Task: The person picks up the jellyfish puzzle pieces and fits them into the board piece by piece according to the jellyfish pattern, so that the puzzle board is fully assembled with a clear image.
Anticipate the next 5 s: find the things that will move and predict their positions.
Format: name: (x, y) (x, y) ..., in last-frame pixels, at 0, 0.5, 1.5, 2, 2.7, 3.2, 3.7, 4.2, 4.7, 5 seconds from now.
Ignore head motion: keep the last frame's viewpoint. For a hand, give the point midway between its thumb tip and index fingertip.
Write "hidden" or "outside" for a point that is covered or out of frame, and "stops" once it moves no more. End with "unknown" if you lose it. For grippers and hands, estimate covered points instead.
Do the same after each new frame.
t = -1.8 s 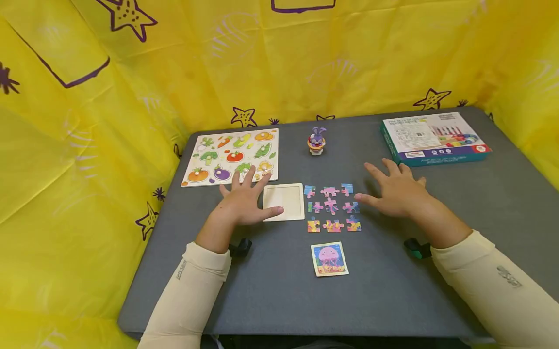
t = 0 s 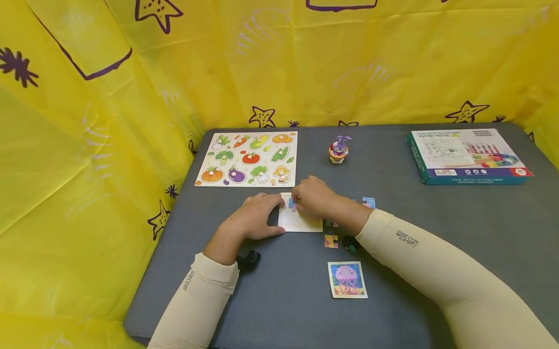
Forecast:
pink jellyfish head puzzle piece: hidden hidden (348, 204) (316, 200) (300, 202) (305, 201) stops
blue corner puzzle piece with pink patch: (369, 203) (369, 203) (369, 203) (369, 203) (369, 203) (369, 203) (370, 203) (341, 195) (315, 201) (313, 202)
left hand: (281, 220) (284, 218) (287, 218) (287, 216) (292, 216) (293, 215) (303, 217) stops
right hand: (293, 206) (289, 202) (350, 205) (318, 199) (300, 200) (341, 194) (370, 205) (342, 194) (315, 199) (313, 200)

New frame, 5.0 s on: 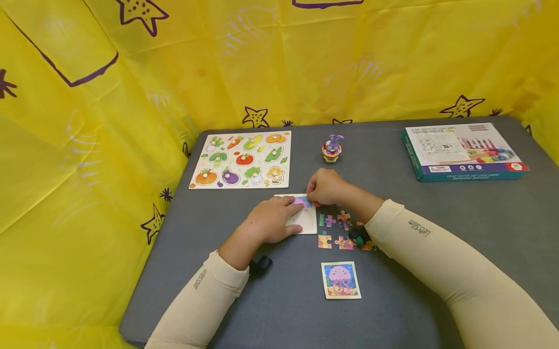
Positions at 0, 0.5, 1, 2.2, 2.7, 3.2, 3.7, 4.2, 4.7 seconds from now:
green and pink edge puzzle piece: (327, 220) (327, 220) (326, 220) (283, 212) stops
pink and purple tentacle center puzzle piece: (344, 219) (344, 219) (344, 219) (344, 219) (344, 219) (343, 219) (337, 214) (305, 211) (293, 212)
left hand: (300, 218) (300, 217) (288, 215) (275, 207) (278, 207) (291, 212) stops
right hand: (306, 200) (315, 208) (328, 224) (285, 210) (299, 205) (342, 220) (335, 213) (306, 206) (295, 208)

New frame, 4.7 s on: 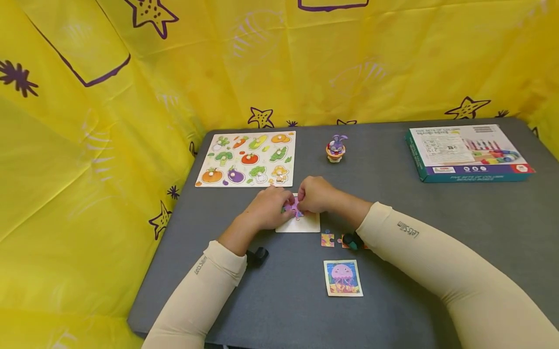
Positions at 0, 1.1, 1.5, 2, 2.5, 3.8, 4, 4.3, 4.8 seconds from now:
pink and blue edge puzzle piece: (369, 225) (369, 225) (369, 225) (369, 225) (363, 218) (310, 209) stops
left hand: (291, 209) (291, 210) (291, 210) (301, 211) (300, 211) (300, 208) (300, 208) (299, 208) (281, 223)
right hand: (298, 207) (300, 202) (307, 198) (357, 217) (362, 219) (313, 204) (316, 211) (323, 238) (325, 237)

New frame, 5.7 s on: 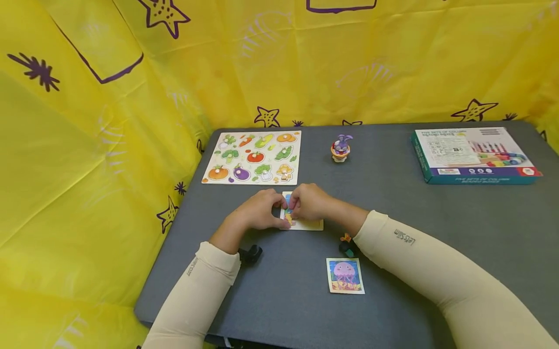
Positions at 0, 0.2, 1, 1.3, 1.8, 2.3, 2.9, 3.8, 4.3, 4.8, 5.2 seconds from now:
orange and pink edge puzzle piece: (347, 238) (347, 238) (347, 238) (347, 238) (349, 238) (333, 226) (301, 220) (301, 220) (306, 220) stops
orange and blue corner puzzle piece: (374, 241) (374, 241) (374, 241) (374, 241) (374, 241) (374, 241) (374, 241) (374, 241) (374, 241) (369, 236) (328, 219)
left hand: (284, 220) (283, 217) (282, 217) (291, 218) (292, 220) (292, 220) (292, 220) (294, 217) (307, 219) stops
right hand: (290, 215) (288, 215) (294, 210) (325, 225) (350, 241) (334, 227) (303, 220) (309, 214) (357, 231) (364, 236) (327, 216)

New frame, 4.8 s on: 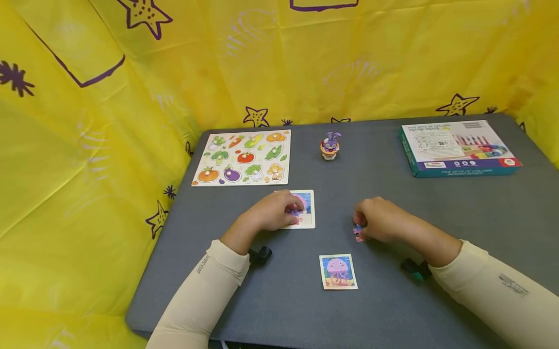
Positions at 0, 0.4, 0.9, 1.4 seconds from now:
orange and blue corner puzzle piece: (360, 233) (319, 217) (305, 219) (305, 219)
right hand: (356, 233) (318, 214) (303, 215) (306, 212)

